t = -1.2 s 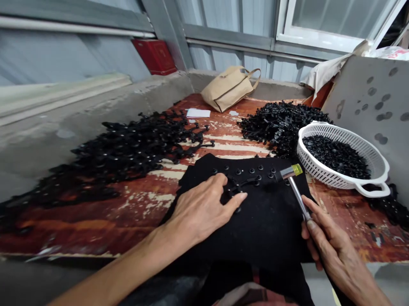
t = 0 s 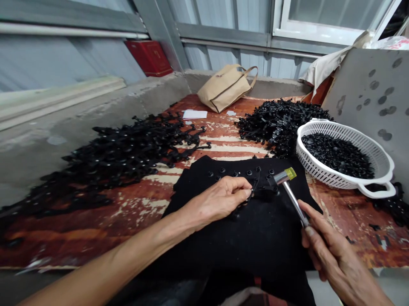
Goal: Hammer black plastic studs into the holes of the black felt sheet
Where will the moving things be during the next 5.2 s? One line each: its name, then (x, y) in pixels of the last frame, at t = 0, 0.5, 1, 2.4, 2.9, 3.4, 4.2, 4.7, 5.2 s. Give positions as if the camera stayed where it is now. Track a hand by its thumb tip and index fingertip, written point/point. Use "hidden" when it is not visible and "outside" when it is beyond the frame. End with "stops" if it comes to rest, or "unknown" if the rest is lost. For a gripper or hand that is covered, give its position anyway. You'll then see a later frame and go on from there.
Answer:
small mallet with yellow and black head: (296, 204) (293, 205) (293, 204) (293, 204) (294, 203) (294, 204) (274, 179) (278, 174) (295, 187)
left hand: (254, 193)/(251, 201) (250, 186)/(245, 196) (251, 186)/(244, 199) (251, 187)/(242, 201) (252, 188)/(242, 201) (252, 188)/(243, 202) (251, 188)/(241, 202) (249, 188)/(239, 201) (250, 185)/(240, 199)
right hand: (308, 227)/(298, 203) (306, 230)/(296, 203) (307, 230)/(296, 203) (308, 231)/(298, 204) (309, 229)/(299, 204) (308, 230)/(298, 204) (302, 211)/(280, 182) (302, 209)/(282, 177) (301, 212)/(296, 187)

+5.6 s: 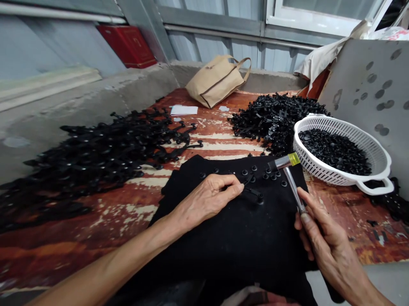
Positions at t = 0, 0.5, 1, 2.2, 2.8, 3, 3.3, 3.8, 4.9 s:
small mallet with yellow and black head: (295, 190) (294, 190) (283, 189) (268, 182) (306, 201) (303, 200) (304, 199) (307, 198) (318, 244)
black cross-shaped plastic piece: hidden hidden hidden hidden hidden hidden (269, 138) (225, 143) (272, 230)
left hand: (245, 185)/(234, 201) (245, 187)/(235, 202) (245, 188)/(236, 204) (245, 191)/(236, 204) (168, 101)/(160, 93) (223, 121)/(220, 117) (278, 130)/(275, 133) (239, 143)/(236, 138) (271, 227)/(266, 216)
right hand: (302, 216)/(298, 191) (303, 218)/(298, 192) (299, 219)/(288, 188) (301, 214)/(278, 183) (311, 226)/(304, 202) (309, 222)/(302, 201) unknown

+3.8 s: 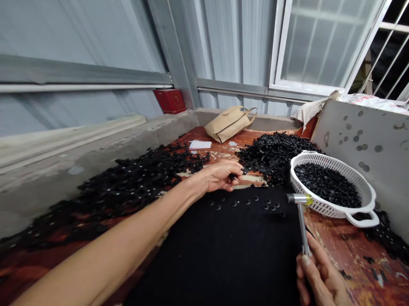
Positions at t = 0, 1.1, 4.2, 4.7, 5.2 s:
small mallet with yellow and black head: (303, 228) (311, 272) hidden (250, 227) (224, 200)
black cross-shaped plastic piece: (235, 176) (271, 256) (199, 216) stops
left hand: (246, 176)/(244, 171) (270, 251)/(267, 243) (207, 203)/(197, 213) (210, 204)/(193, 213) (207, 204)/(193, 212)
right hand: (305, 249)/(302, 230) (290, 285)/(287, 290) unknown

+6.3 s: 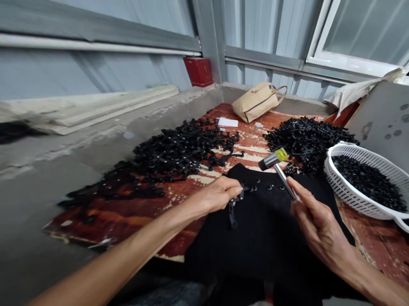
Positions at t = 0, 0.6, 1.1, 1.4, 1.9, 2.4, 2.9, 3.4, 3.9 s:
small mallet with yellow and black head: (286, 183) (296, 204) (292, 204) (292, 204) (281, 190) (278, 178) (277, 181) (288, 204) (291, 217)
black cross-shaped plastic piece: (237, 198) (246, 199) (246, 198) (245, 197) (245, 197) (242, 200) (242, 200) (252, 207) (258, 211)
left hand: (242, 191)/(233, 199) (253, 195)/(245, 198) (256, 193)/(245, 190) (256, 193)/(245, 190) (261, 195)/(245, 192) (260, 195)/(244, 198) (255, 193)/(245, 198) (255, 195)/(256, 187) (248, 199)/(244, 192)
right hand: (295, 206)/(283, 181) (307, 226)/(297, 202) (306, 230)/(295, 204) (305, 228)/(293, 203) (299, 218)/(284, 191) (295, 214)/(279, 183) (296, 216)/(277, 187) (300, 222)/(293, 202) (306, 238)/(292, 217)

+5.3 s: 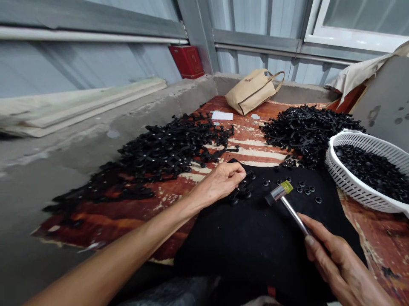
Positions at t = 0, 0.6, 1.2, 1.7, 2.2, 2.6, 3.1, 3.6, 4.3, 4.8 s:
small mallet with yellow and black head: (296, 217) (295, 217) (269, 176) (284, 166) (287, 177) (309, 212) stops
black cross-shaped plastic piece: (241, 189) (241, 189) (242, 189) (241, 190) (235, 194) (244, 212) (254, 204) (260, 195) stops
left hand: (245, 176)/(242, 182) (244, 176)/(242, 183) (243, 177)/(244, 184) (243, 177)/(242, 186) (244, 182)/(243, 189) (243, 190)/(240, 194) (253, 190)/(247, 199) (262, 183)/(259, 192) stops
right hand: (307, 240)/(297, 217) (307, 239)/(295, 218) (295, 206)/(274, 176) (296, 202)/(278, 172) (299, 204)/(285, 177) (320, 234)/(310, 208) stops

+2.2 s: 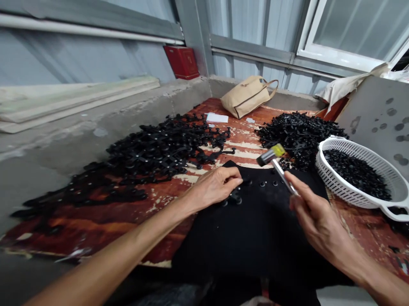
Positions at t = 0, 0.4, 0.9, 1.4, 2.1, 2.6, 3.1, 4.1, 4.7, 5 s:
small mallet with yellow and black head: (283, 177) (303, 209) (301, 208) (303, 208) (303, 208) (304, 208) (304, 208) (291, 176) (295, 174) (282, 180)
black cross-shaped plastic piece: (233, 194) (243, 211) (252, 203) (258, 194) (258, 196) stops
left hand: (242, 182)/(240, 190) (242, 190)/(238, 194) (251, 190)/(246, 198) (259, 183)/(256, 192) (259, 184)/(256, 193) (258, 184)/(254, 192) (258, 185)/(254, 192) stops
right hand: (294, 201)/(281, 177) (313, 227)/(303, 206) (312, 226)/(302, 205) (313, 225)/(302, 206) (313, 225)/(303, 206) (312, 224)/(302, 206) (312, 225)/(303, 205) (308, 213)/(292, 181) (307, 212)/(291, 179) (304, 214)/(286, 183)

